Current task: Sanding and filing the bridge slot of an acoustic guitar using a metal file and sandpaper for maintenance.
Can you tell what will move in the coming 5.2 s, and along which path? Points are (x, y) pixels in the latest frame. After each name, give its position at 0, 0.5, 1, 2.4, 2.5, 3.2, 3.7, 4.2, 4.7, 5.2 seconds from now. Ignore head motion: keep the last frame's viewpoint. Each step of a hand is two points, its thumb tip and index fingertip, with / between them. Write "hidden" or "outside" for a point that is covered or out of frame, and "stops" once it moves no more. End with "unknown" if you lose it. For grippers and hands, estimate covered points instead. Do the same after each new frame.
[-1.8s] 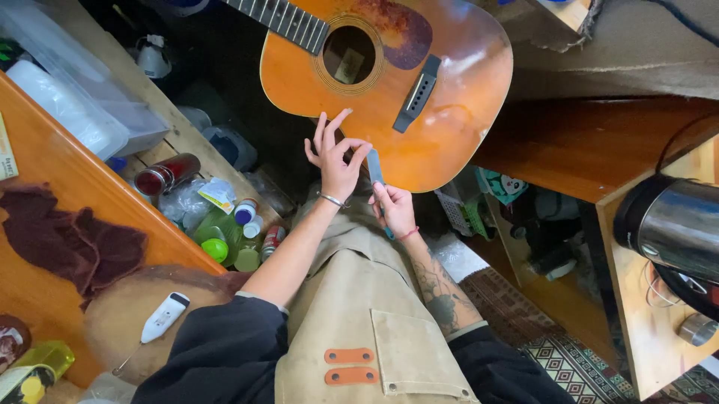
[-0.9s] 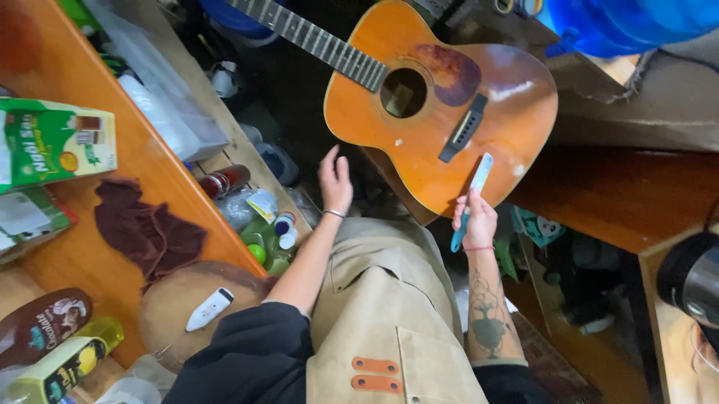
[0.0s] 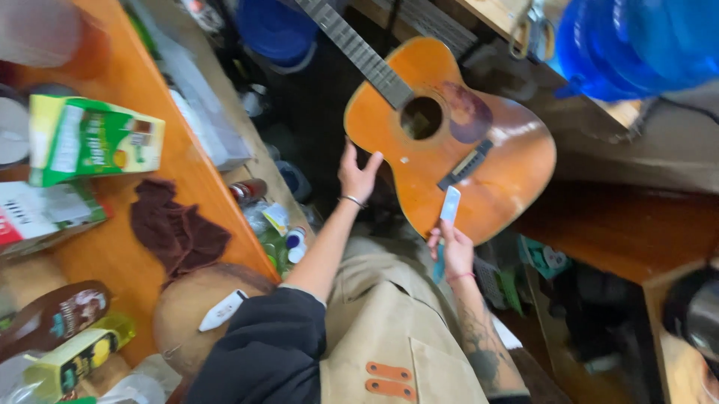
flat metal blade with teal handle: (445, 230) (470, 225) (469, 227) (432, 220) (432, 221) (432, 218) (431, 218) (431, 219) (424, 213) (407, 204)
left hand: (380, 151)/(350, 133) (411, 181)/(409, 154) (345, 216)/(340, 225) (412, 185)/(388, 182) (413, 187)/(388, 180) (414, 190)/(388, 178) (412, 188)/(388, 175) (410, 192)/(387, 174) (382, 179)/(383, 175) (411, 185)/(397, 190)
right hand: (446, 219)/(434, 230) (473, 215)/(455, 224) (471, 216)/(456, 225) (432, 214)/(425, 219) (433, 214)/(426, 220) (433, 213)/(426, 219) (432, 212)/(425, 219) (432, 212)/(424, 218) (427, 203)/(418, 214) (408, 206)/(403, 203)

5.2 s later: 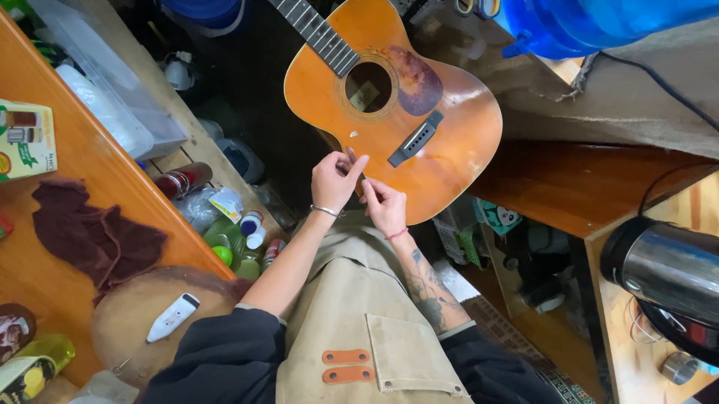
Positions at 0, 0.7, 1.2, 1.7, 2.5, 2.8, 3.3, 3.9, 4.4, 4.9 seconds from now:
flat metal blade with teal handle: (364, 180) (374, 166) stops
left hand: (366, 159)/(352, 165) (358, 150)/(339, 153) (359, 138)/(334, 127) (360, 141)/(334, 129) (362, 138)/(335, 129) (359, 142)/(303, 124) (355, 141)/(339, 117) stops
right hand: (365, 182)/(360, 179) (379, 179)/(378, 172) (383, 183)/(376, 174) (384, 182)/(376, 172) stops

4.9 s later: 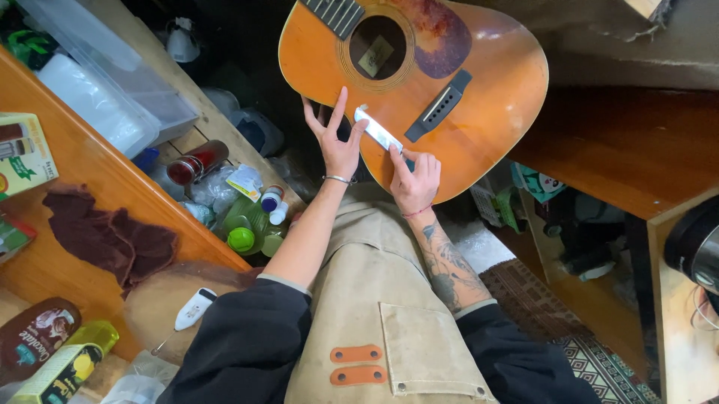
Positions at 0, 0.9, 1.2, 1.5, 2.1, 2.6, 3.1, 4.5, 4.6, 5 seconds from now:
flat metal blade with teal handle: (388, 140) (388, 142) (388, 140) (389, 142) (389, 141) (390, 142) (389, 142) (437, 139) (433, 141) (373, 158)
left hand: (368, 116)/(344, 89) (366, 116)/(344, 89) (367, 116)/(345, 89) (367, 118)/(344, 90) (367, 117)/(344, 89) (367, 116)/(345, 90) (366, 115)/(344, 88) (361, 99)/(354, 107) (322, 96)/(318, 107) (310, 117)/(298, 117)
right hand: (402, 157)/(389, 147) (403, 159)/(389, 149) (403, 158)/(390, 148) (405, 160)/(391, 149) (406, 160)/(391, 150) (407, 159)/(390, 149) (407, 159)/(390, 149) (442, 148)/(441, 135) (420, 155)/(422, 144) (344, 173)/(350, 172)

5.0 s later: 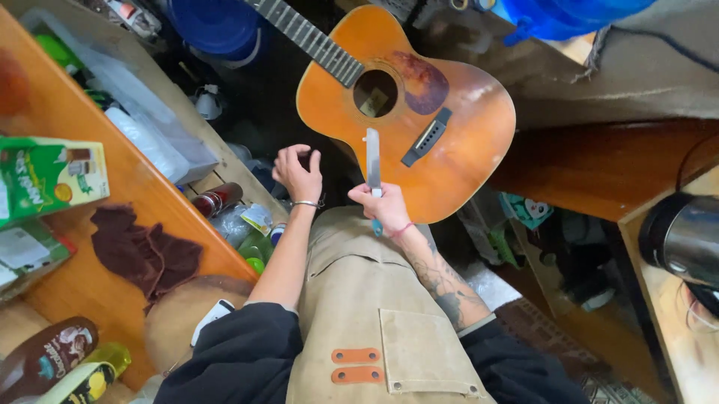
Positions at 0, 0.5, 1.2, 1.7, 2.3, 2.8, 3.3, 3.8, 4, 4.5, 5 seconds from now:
flat metal blade with teal handle: (374, 180) (368, 181) (379, 178) (383, 163) (375, 156) (375, 159) (375, 157) (375, 155) stops
left hand: (319, 153)/(308, 152) (314, 172)/(312, 155) (359, 160)/(357, 171) (362, 150)/(357, 165) (365, 146)/(336, 130) (366, 150)/(334, 135) (366, 148)/(334, 134) (368, 144)/(338, 131) (371, 144)/(339, 131) (362, 143)/(343, 111) (361, 140)/(358, 122)
right hand: (349, 193)/(355, 193) (360, 199)/(363, 199) (388, 192)/(393, 183) (394, 174)/(391, 165) (387, 165)/(382, 158) (389, 167)/(383, 160) (389, 167)/(383, 160) (388, 166)/(383, 160) (387, 164)/(383, 158) (386, 162)/(381, 154) (386, 161)/(383, 152)

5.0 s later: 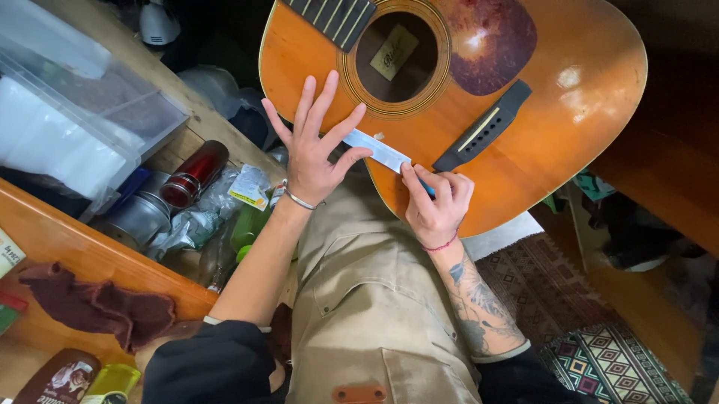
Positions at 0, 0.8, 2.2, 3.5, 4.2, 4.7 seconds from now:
flat metal blade with teal handle: (393, 159) (402, 175) (406, 186) stops
left hand: (373, 146)/(368, 108) (386, 153)/(369, 104) stops
right hand: (412, 170)/(407, 164) (420, 191)/(416, 183) (413, 205)/(408, 190) stops

